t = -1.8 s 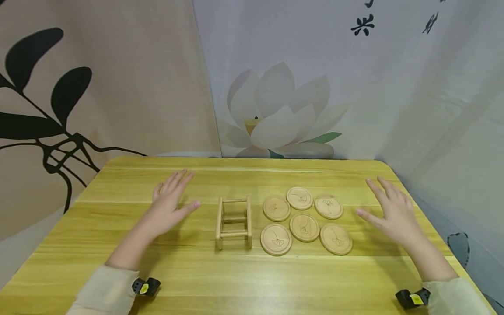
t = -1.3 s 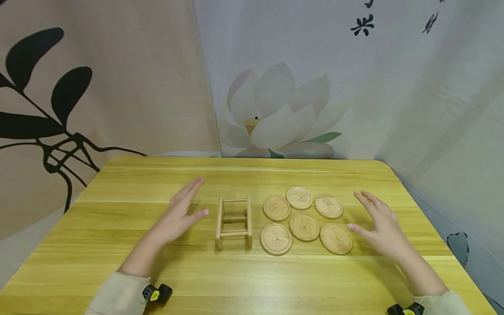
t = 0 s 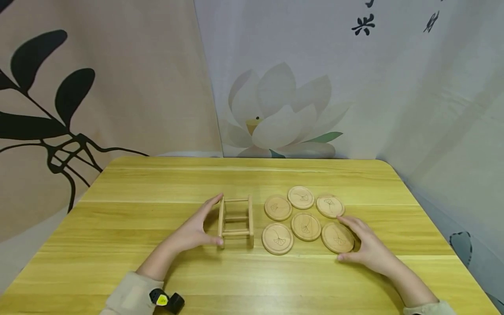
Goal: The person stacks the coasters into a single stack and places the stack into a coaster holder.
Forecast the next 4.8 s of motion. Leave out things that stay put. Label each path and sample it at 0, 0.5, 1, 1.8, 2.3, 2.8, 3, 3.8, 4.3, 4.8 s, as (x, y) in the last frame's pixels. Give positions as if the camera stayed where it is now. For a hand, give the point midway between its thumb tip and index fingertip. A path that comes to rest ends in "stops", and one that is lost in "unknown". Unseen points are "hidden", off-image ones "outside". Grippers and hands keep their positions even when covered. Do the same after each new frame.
round wooden coaster: (338, 237) (338, 237) (338, 237) (338, 236) (336, 233) (323, 227) (317, 225) (309, 223) stops
right hand: (331, 236) (330, 237) (329, 238) (330, 237) (328, 234) (316, 227) (310, 225) (300, 223) stops

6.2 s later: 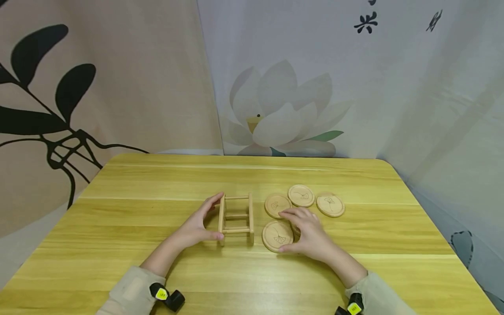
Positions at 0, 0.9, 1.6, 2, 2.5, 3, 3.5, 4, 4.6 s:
round wooden coaster: (278, 236) (278, 236) (278, 235) (279, 233) (285, 226) (293, 221) (302, 218) (307, 218) (308, 221)
right hand: (273, 231) (271, 237) (272, 235) (273, 233) (279, 226) (287, 221) (296, 218) (301, 218) (303, 220)

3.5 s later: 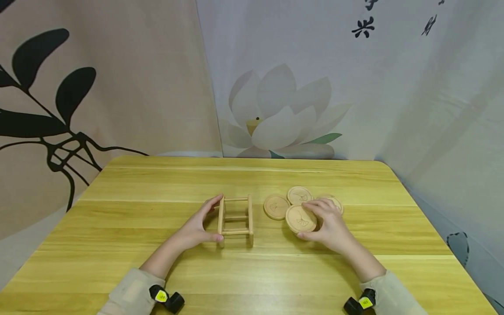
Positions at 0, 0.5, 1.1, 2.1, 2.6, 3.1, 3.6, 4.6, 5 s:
right hand: (295, 219) (300, 219) (302, 221) (306, 216) (316, 208) (325, 204) stops

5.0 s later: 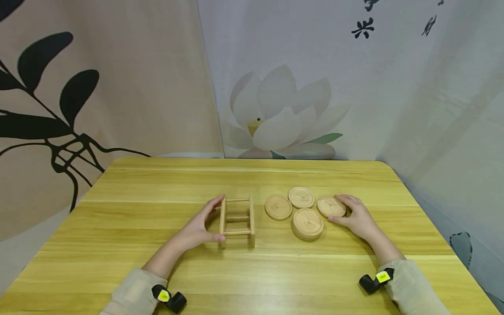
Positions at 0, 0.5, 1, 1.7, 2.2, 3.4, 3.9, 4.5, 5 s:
round wooden coaster: (332, 207) (333, 205) (326, 208) (318, 212) (311, 218) stops

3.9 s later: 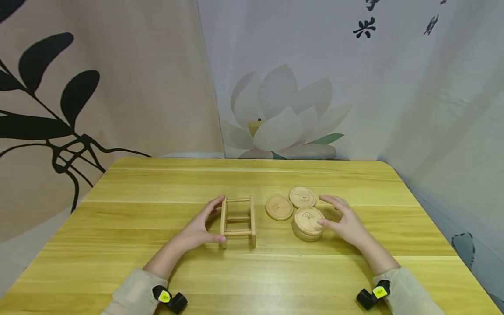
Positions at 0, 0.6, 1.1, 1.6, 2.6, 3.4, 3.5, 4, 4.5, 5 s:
round wooden coaster: (302, 198) (302, 198) (302, 198) (302, 198) (303, 198) (306, 193) (308, 192) (312, 190) (317, 190) (315, 198)
right hand: (314, 208) (318, 191) (310, 193) (306, 195) (301, 197) (304, 192) (305, 192) (309, 190) (315, 190) (314, 199)

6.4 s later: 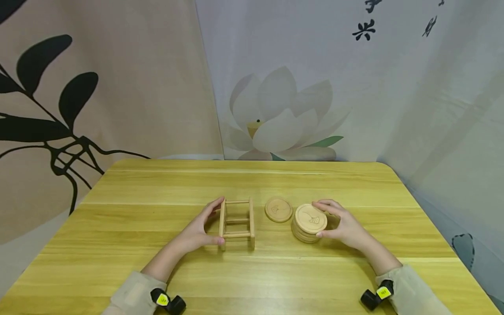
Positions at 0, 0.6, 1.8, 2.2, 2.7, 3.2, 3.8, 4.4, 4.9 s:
right hand: (309, 219) (308, 220) (308, 212) (302, 208) (291, 193) (279, 190) (281, 197) (279, 203) (278, 205)

